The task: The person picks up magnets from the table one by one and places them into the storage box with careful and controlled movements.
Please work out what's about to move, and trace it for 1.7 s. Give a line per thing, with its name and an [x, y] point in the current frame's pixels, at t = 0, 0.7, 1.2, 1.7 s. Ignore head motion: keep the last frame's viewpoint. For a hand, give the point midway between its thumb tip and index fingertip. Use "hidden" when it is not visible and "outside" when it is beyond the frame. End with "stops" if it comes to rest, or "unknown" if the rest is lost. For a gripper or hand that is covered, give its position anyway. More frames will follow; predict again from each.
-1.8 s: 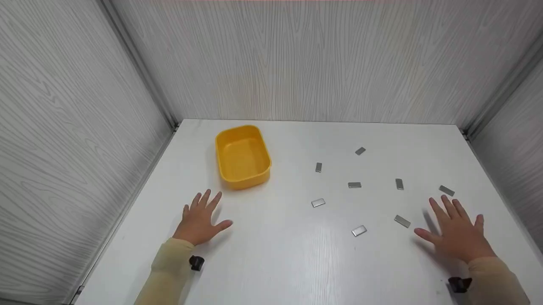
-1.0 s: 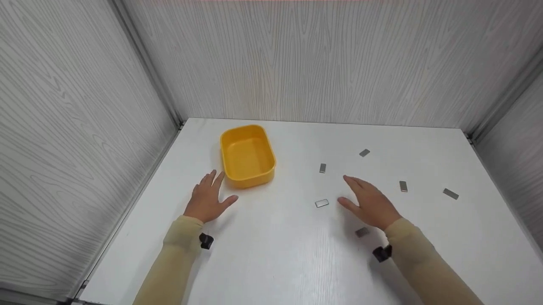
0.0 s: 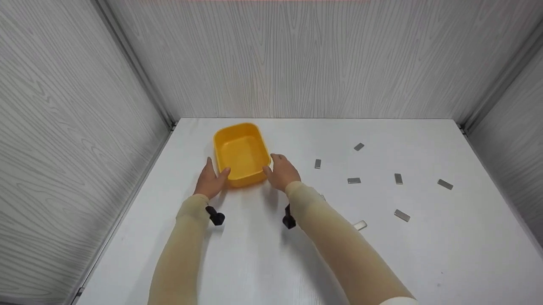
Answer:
yellow plastic storage box: [242, 154] [241, 154] [245, 161] [254, 171]
left hand: [215, 159] [216, 160] [219, 167] [225, 175]
right hand: [264, 157] [261, 164] [267, 172] [274, 184]

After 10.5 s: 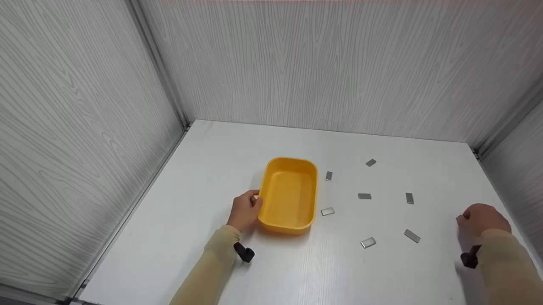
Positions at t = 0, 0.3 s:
small rectangular silver magnet: [462, 219] [452, 202]
right hand: [456, 214] [446, 200]

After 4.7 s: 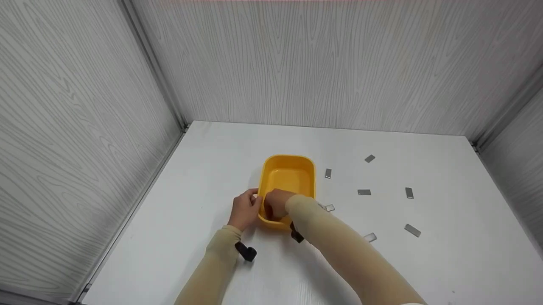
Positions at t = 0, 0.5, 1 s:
right hand: [267, 213] [269, 207] [294, 186]

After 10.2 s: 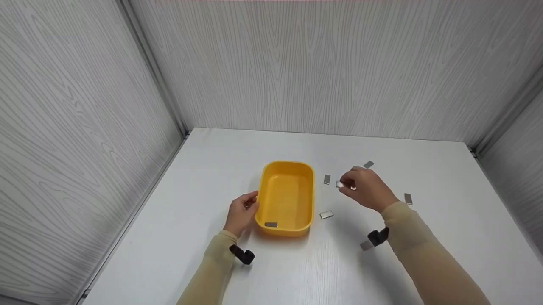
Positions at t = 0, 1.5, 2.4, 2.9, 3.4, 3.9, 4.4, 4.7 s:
small rectangular silver magnet: hidden [279, 166] [284, 188] [284, 188] [286, 183] stops

